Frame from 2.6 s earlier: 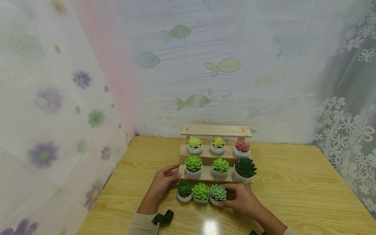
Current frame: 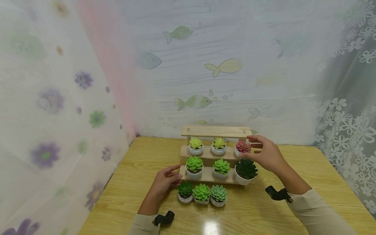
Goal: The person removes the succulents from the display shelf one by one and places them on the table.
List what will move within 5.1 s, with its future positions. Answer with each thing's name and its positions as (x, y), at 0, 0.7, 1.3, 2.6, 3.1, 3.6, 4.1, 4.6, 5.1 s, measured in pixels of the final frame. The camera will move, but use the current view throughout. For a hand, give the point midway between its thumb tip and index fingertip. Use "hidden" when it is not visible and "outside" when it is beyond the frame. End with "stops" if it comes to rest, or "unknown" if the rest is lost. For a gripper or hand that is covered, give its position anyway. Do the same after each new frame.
pink succulent in white pot: (243, 149) (243, 148) (243, 149) (243, 144) (239, 154) (234, 171) (232, 183) (236, 190) (237, 194)
right hand: (242, 146) (239, 147) (238, 148) (238, 143) (234, 154) (229, 171) (228, 183) (232, 187) (233, 193)

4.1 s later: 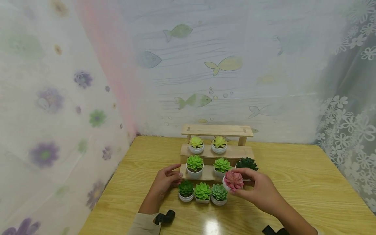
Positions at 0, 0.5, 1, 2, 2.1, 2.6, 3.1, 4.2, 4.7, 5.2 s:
pink succulent in white pot: (233, 181) (237, 188) (238, 193) stops
right hand: (229, 181) (232, 186) (233, 192) (234, 195) (234, 195) (233, 194) (233, 194) (237, 183) (231, 162) (222, 147)

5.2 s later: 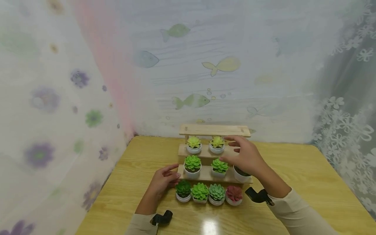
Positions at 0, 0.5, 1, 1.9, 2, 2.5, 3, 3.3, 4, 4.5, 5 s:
yellow red-tipped succulent in white pot: (217, 145) (217, 145) (217, 145) (217, 144) (217, 144) (218, 141) (223, 141) (227, 146) (235, 163) (241, 176) (248, 183)
right hand: (220, 147) (216, 143) (216, 144) (216, 145) (215, 145) (217, 142) (222, 142) (226, 148) (234, 167) (240, 177) (247, 184)

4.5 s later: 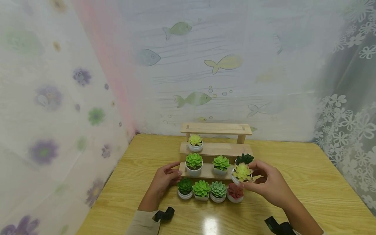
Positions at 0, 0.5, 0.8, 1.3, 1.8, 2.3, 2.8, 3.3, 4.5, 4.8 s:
yellow red-tipped succulent in white pot: (241, 174) (249, 181) (253, 184) (254, 188) (254, 192) stops
right hand: (241, 175) (248, 181) (252, 184) (254, 189) (253, 194) (253, 194) (253, 194) (253, 193) (249, 159) (239, 155)

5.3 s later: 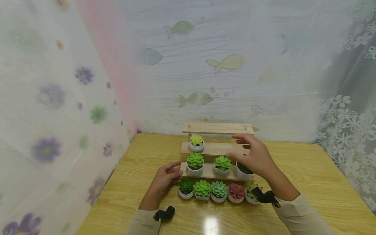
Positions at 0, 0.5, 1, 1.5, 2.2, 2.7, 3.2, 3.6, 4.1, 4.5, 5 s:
yellow-green succulent in white pot: (197, 143) (197, 143) (197, 143) (197, 143) (197, 144) (197, 141) (203, 143) (206, 153) (204, 172) (202, 186) (197, 202)
right hand: (227, 145) (217, 141) (205, 141) (199, 142) (195, 144) (195, 141) (201, 143) (204, 152) (203, 172) (200, 184) (195, 201)

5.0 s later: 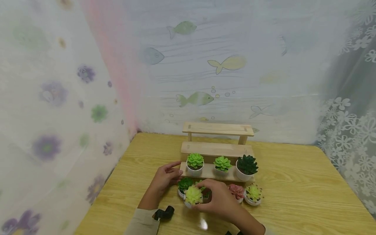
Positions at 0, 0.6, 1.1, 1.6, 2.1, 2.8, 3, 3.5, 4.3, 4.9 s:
yellow-green succulent in white pot: (193, 196) (190, 210) (189, 213) (190, 207) stops
right hand: (191, 196) (188, 211) (187, 215) (190, 210) (190, 208) (193, 207) (197, 204) (210, 190) (233, 169) (242, 165)

